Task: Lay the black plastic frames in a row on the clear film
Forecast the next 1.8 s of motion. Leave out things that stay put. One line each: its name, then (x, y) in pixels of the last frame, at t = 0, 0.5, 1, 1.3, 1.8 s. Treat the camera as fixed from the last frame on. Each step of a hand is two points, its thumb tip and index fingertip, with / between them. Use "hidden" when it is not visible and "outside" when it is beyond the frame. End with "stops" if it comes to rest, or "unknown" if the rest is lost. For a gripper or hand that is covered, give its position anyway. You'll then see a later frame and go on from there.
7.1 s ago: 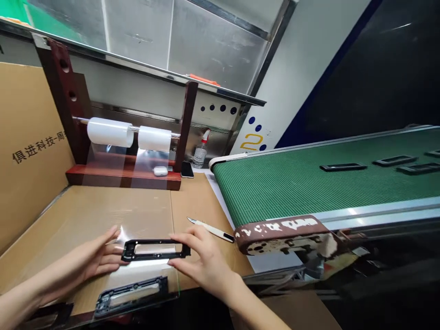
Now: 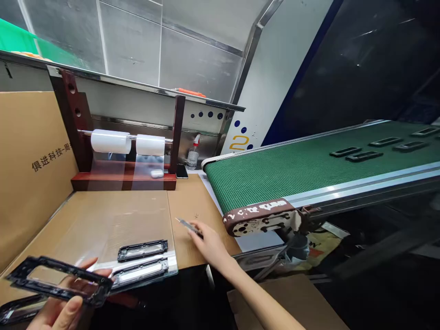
black plastic frame: hidden (118, 315) (115, 245) (104, 250) (75, 264)
white utility knife: (191, 228) (210, 222) stops
wide strip of clear film: (86, 229) (86, 229) (86, 229) (80, 228) (72, 224)
right hand: (190, 233)/(184, 225) (131, 312)/(124, 286) (128, 256)/(126, 236) (119, 257)/(115, 240) (87, 276)/(92, 254)

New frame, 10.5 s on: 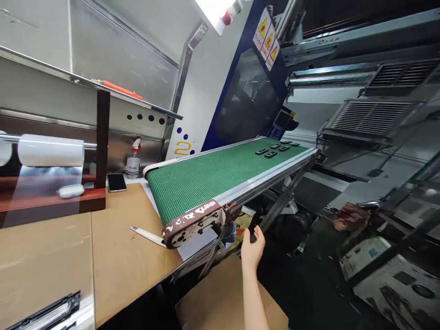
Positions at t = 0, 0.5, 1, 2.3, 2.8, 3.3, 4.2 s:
white utility knife: (149, 237) (143, 232) (79, 278) hidden (108, 291) hidden hidden
right hand: (251, 222)/(256, 221) (147, 236)/(144, 228) (93, 277)/(80, 271) (78, 303)/(54, 312) (125, 274)/(111, 281) outside outside

